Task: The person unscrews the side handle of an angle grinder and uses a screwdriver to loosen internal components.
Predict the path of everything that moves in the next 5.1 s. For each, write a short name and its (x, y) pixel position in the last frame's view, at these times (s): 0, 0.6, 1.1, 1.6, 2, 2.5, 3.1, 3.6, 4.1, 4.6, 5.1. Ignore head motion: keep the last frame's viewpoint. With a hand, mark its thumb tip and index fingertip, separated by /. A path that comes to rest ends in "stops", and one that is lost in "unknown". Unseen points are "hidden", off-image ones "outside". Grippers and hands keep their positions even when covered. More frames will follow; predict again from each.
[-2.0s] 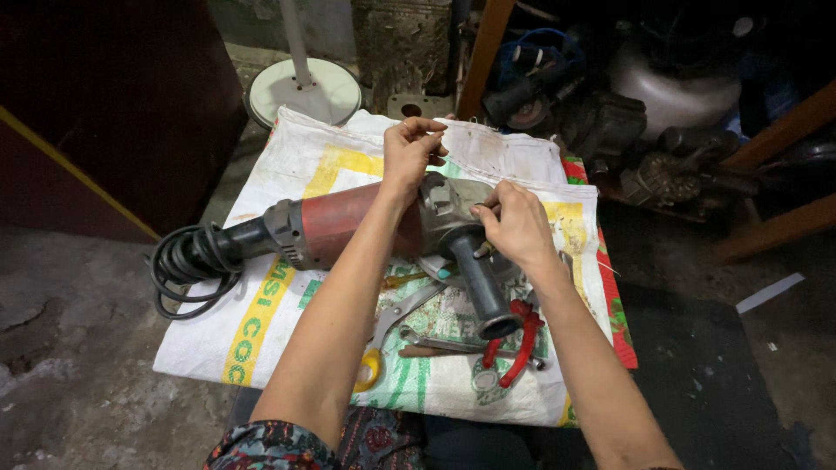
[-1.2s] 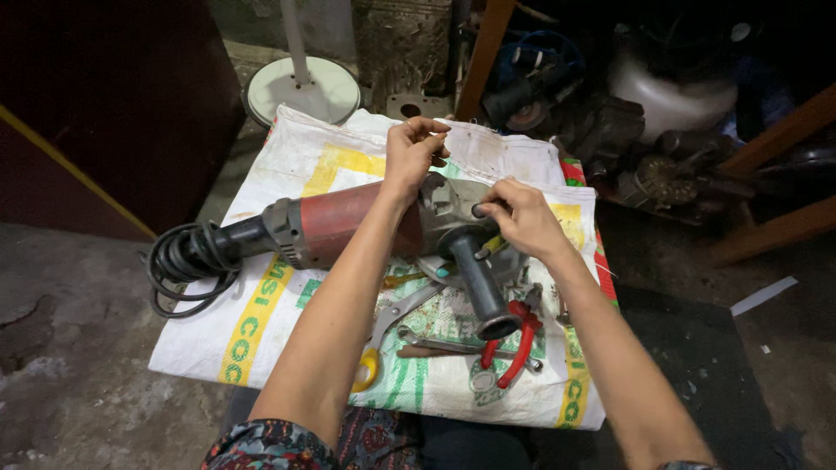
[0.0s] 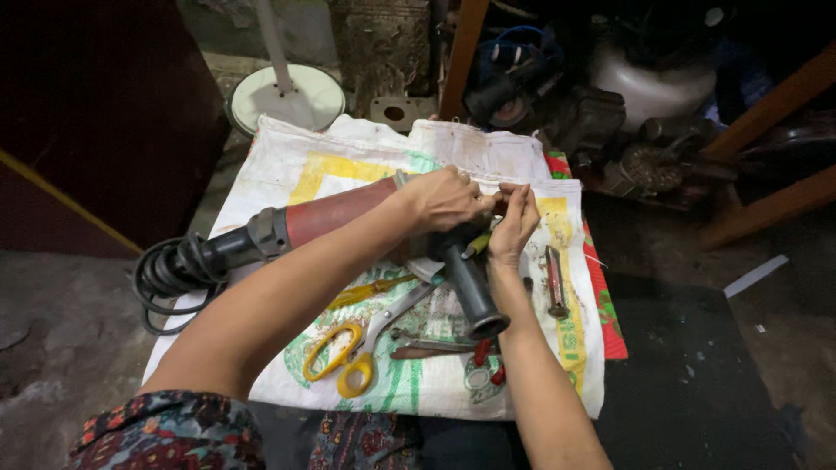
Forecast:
left hand: (469, 209)/(484, 196) (466, 206)/(459, 198) (478, 230)/(453, 211) (467, 210)/(460, 206) (467, 210)/(472, 201) (476, 214)/(458, 211) (476, 216)/(471, 206) (466, 208)/(479, 195) (472, 224)/(461, 206) (480, 223)/(451, 214) (461, 212)/(490, 194)
right hand: (528, 186)/(503, 188) (522, 184)/(501, 188) (518, 186)/(501, 193) (512, 188)/(497, 193) (510, 188)/(497, 194) (499, 190)/(495, 195) (496, 191)/(492, 198) (498, 189)/(495, 197) (491, 196)/(488, 203) (491, 195)/(489, 202) (494, 191)/(493, 198)

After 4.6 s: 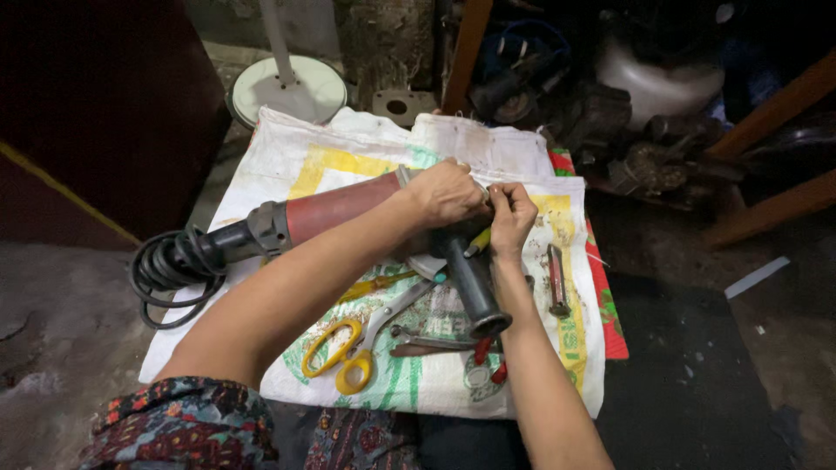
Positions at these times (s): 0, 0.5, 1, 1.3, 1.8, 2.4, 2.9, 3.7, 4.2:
green Y-shaped socket wrench with teal tip: (477, 244) (477, 244) (477, 244) (477, 244) (477, 244) (477, 244) (477, 244) (533, 216) (484, 174)
left hand: (484, 215)/(454, 206) (464, 204)/(495, 186) (472, 203)/(493, 179) (467, 199)/(476, 190) (464, 202)/(488, 186) (481, 212)/(480, 184) (475, 144)/(458, 162) (450, 122)/(438, 144) (401, 94)/(465, 116)
right hand: (495, 187)/(493, 194) (498, 183)/(497, 191) (497, 182)/(494, 190) (499, 179)/(497, 186) (499, 184)/(495, 190) (497, 184)/(494, 192) (510, 179)/(497, 186) (617, 128)/(576, 166) (573, 132)/(524, 149)

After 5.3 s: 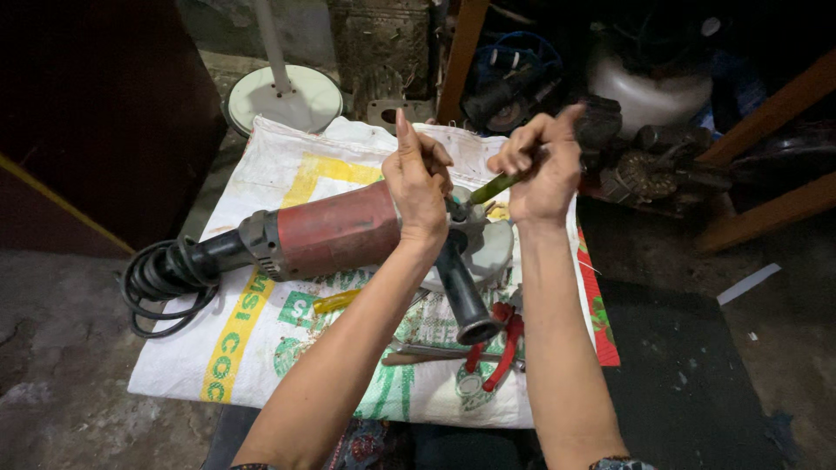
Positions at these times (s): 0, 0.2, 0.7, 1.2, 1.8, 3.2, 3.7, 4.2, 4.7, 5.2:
left hand: (398, 123)/(437, 164) (413, 120)/(444, 163) (432, 113)/(458, 130) (428, 112)/(452, 140) (448, 94)/(451, 129) (445, 180)/(444, 203) (449, 184)/(448, 204) (420, 150)/(423, 173) (483, 104)/(489, 120) (458, 103)/(455, 125)
right hand: (594, 117)/(534, 152) (578, 124)/(531, 168) (598, 132)/(544, 169) (596, 144)/(539, 174) (560, 153)/(536, 187) (512, 101)/(498, 147) (533, 113)/(513, 157) (538, 126)/(514, 165) (526, 155)/(523, 187) (554, 140)/(514, 174)

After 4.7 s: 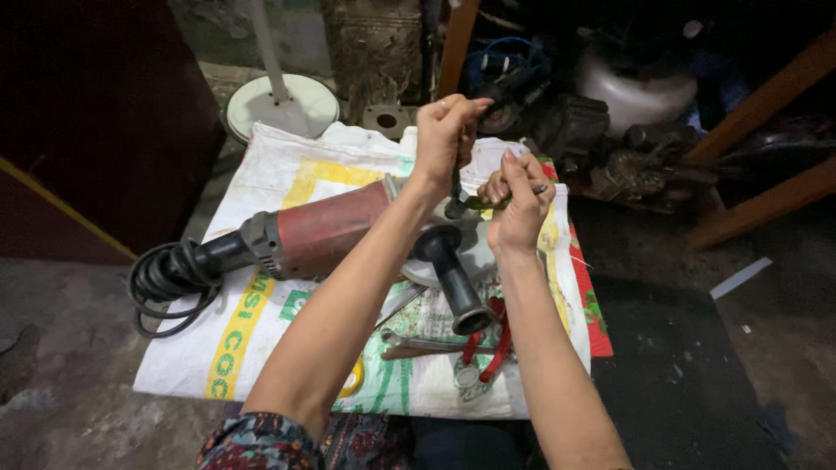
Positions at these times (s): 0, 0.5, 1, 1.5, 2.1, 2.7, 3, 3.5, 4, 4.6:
left hand: (473, 105)/(479, 120) (448, 104)/(447, 125) (449, 124)/(440, 156) (478, 121)/(457, 149) (453, 127)/(440, 157) (443, 172)/(430, 201) (444, 174)/(425, 202) (456, 173)/(435, 196) (488, 115)/(480, 141) (447, 156)/(435, 185)
right hand: (515, 152)/(513, 183) (541, 137)/(504, 171) (533, 141)/(487, 151) (551, 179)/(508, 197) (552, 113)/(519, 146) (509, 116)/(483, 155) (518, 123)/(489, 160) (546, 149)/(510, 175) (550, 173)/(511, 191) (513, 97)/(485, 137)

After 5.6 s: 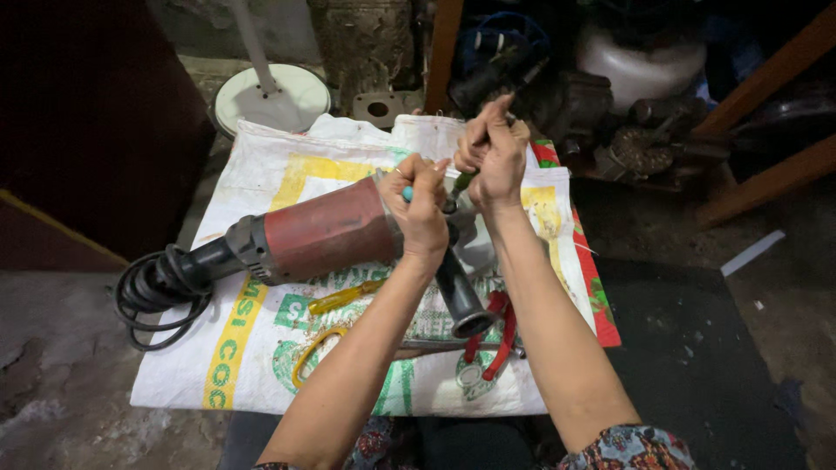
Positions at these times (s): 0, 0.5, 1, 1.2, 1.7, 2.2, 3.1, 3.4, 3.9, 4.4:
green Y-shaped socket wrench with teal tip: (453, 195) (456, 192) (466, 194) (460, 187) (454, 191) (454, 192) (470, 187) (450, 180) (452, 189) (456, 190)
left hand: (439, 163)/(425, 194) (437, 133)/(431, 153) (508, 115)/(492, 139) (458, 128)/(453, 152) (441, 160)/(433, 189) (426, 161)/(421, 188) (464, 123)/(451, 148) (444, 150)/(429, 178) (442, 172)/(429, 198) (455, 184)/(450, 202)
right hand: (506, 101)/(485, 139) (547, 118)/(508, 155) (568, 129)/(533, 163) (546, 85)/(514, 124) (499, 84)/(477, 128) (515, 99)/(491, 140) (555, 96)/(524, 135) (486, 75)/(465, 114) (472, 89)/(456, 128) (493, 101)/(472, 139)

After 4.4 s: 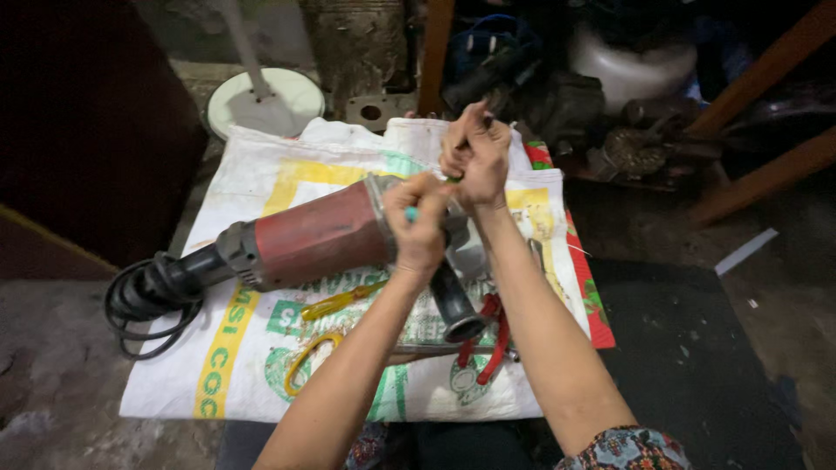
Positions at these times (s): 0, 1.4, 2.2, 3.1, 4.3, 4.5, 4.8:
left hand: (446, 187)/(441, 205) (435, 187)/(419, 211) (432, 177)/(413, 200) (441, 157)/(429, 184) (441, 191)/(426, 214) (432, 183)/(419, 207) (426, 160)/(420, 188)
right hand: (483, 103)/(463, 141) (479, 101)/(464, 140) (509, 110)/(484, 152) (500, 88)/(482, 128) (488, 101)/(472, 146) (492, 103)/(474, 144) (515, 109)/(490, 151)

